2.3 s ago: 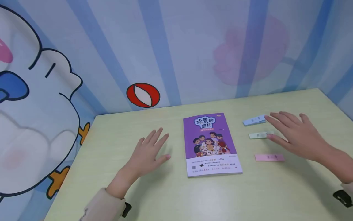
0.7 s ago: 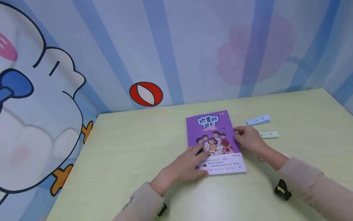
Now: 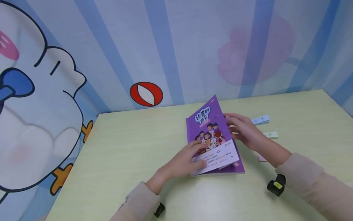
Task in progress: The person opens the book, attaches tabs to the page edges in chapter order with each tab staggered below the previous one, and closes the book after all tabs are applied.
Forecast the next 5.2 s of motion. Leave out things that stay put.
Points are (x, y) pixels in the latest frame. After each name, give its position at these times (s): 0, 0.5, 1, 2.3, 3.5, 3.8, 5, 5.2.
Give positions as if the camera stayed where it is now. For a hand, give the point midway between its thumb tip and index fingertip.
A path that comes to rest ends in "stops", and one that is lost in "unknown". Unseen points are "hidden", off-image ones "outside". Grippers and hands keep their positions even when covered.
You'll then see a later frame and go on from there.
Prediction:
purple children's book: (212, 139) (211, 143) (202, 142) (193, 145) stops
left hand: (205, 149) (194, 123) (171, 123) (151, 139) (176, 141) (193, 138) (207, 118) (202, 113)
right hand: (220, 115) (196, 116) (177, 130) (225, 125) (226, 126) (226, 125) (211, 111) (204, 112)

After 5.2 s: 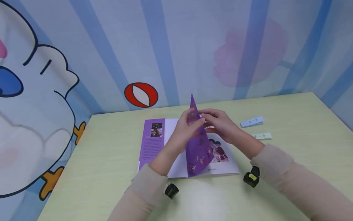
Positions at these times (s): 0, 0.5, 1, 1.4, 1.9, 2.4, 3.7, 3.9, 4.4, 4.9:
left hand: (197, 113) (179, 117) (158, 128) (149, 136) (148, 142) (149, 133) (210, 154) (212, 157) (212, 159) (212, 151)
right hand: (198, 113) (181, 120) (179, 134) (175, 147) (175, 157) (176, 152) (216, 126) (220, 127) (221, 127) (219, 121)

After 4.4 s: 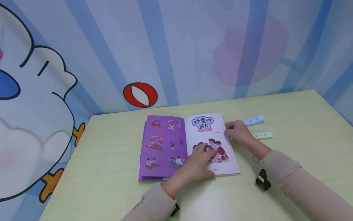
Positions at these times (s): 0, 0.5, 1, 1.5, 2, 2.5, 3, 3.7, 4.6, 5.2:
left hand: (213, 160) (213, 151) (211, 130) (198, 119) (189, 123) (171, 129) (156, 135) (148, 146) (168, 144) (182, 130)
right hand: (222, 127) (220, 120) (207, 115) (193, 115) (188, 119) (185, 131) (180, 142) (178, 155) (178, 159) (180, 161)

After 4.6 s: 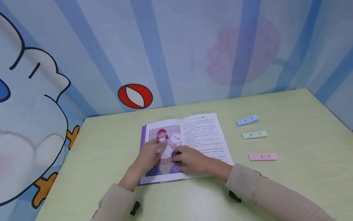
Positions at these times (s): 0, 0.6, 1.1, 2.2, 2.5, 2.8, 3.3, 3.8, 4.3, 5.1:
left hand: (164, 145) (178, 131) (182, 138) (207, 163) (207, 163) (207, 163) (207, 163) (207, 160) (199, 134) (175, 132)
right hand: (174, 160) (176, 162) (188, 150) (217, 130) (218, 130) (218, 130) (218, 128) (213, 123) (192, 127) (183, 135)

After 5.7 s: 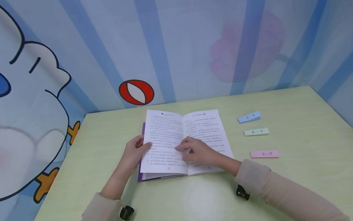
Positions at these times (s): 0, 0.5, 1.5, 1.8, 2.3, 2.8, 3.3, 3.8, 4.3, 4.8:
left hand: (153, 138) (148, 143) (180, 131) (181, 128) (188, 136) (202, 151) (208, 159) (208, 158) (199, 130) (177, 125)
right hand: (178, 149) (179, 158) (179, 169) (180, 174) (195, 148) (213, 130) (220, 127) (218, 123) (196, 119) (182, 134)

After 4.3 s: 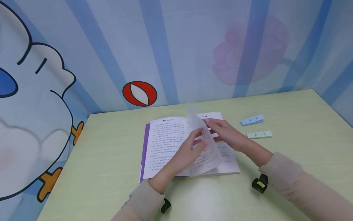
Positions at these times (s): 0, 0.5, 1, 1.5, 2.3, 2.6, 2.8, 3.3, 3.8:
left hand: (202, 132) (180, 126) (156, 137) (153, 140) (185, 128) (186, 128) (186, 128) (205, 120) (235, 121)
right hand: (199, 121) (185, 135) (182, 149) (183, 157) (184, 165) (183, 177) (186, 173) (211, 138) (242, 117)

